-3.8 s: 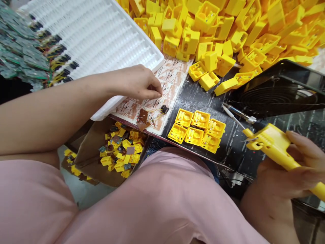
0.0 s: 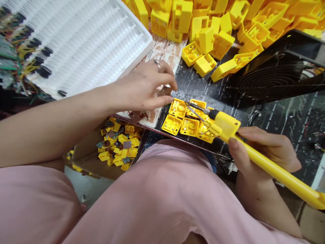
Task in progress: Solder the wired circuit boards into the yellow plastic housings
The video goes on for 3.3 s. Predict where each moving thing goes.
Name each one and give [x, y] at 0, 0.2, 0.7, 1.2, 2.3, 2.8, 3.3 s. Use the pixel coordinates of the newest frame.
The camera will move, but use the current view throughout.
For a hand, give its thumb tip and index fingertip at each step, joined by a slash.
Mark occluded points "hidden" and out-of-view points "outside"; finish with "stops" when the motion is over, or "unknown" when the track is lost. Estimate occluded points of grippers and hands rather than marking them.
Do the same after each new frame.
yellow soldering gun: [244, 146] [246, 141] [240, 141] [237, 140] [220, 145] [227, 146] [222, 144]
wired circuit board: [166, 90] [168, 93] hidden hidden [173, 89] stops
left hand: [168, 98]/[170, 97] [161, 101]/[163, 95] [174, 95]/[174, 102] [172, 95]/[170, 101] [171, 101]/[173, 103] [171, 102]/[172, 104] [171, 99]/[170, 101]
right hand: [214, 140]/[239, 120] [223, 134]/[255, 117] [221, 133]/[244, 117] [217, 134]/[230, 121] [199, 137]/[209, 141] [206, 137]/[214, 142] [201, 136]/[210, 140]

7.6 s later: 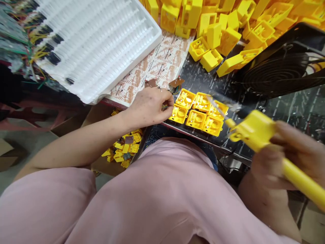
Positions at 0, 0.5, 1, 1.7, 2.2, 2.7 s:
yellow soldering gun: hidden [223, 149] [228, 150] [235, 152] [233, 151] [242, 149]

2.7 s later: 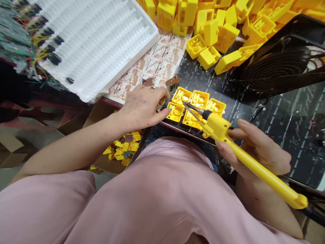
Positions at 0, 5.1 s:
yellow soldering gun: [236, 148] [244, 157]
left hand: [165, 107]/[165, 100] [182, 107]/[178, 112]
right hand: [214, 139]/[240, 120] [220, 151]/[228, 154]

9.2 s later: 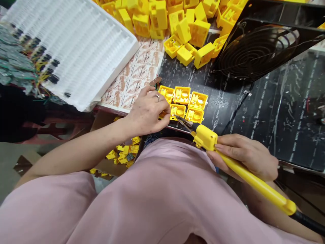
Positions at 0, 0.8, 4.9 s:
left hand: [166, 111]/[165, 115] [167, 112]/[166, 116] [74, 102]/[78, 105]

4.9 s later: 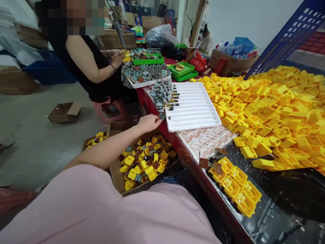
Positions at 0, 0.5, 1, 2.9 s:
wired circuit board: hidden [161, 115] [216, 130] hidden
left hand: [163, 120]/[161, 122] [168, 114]/[157, 116] [224, 133]/[216, 126] [223, 166]/[219, 167]

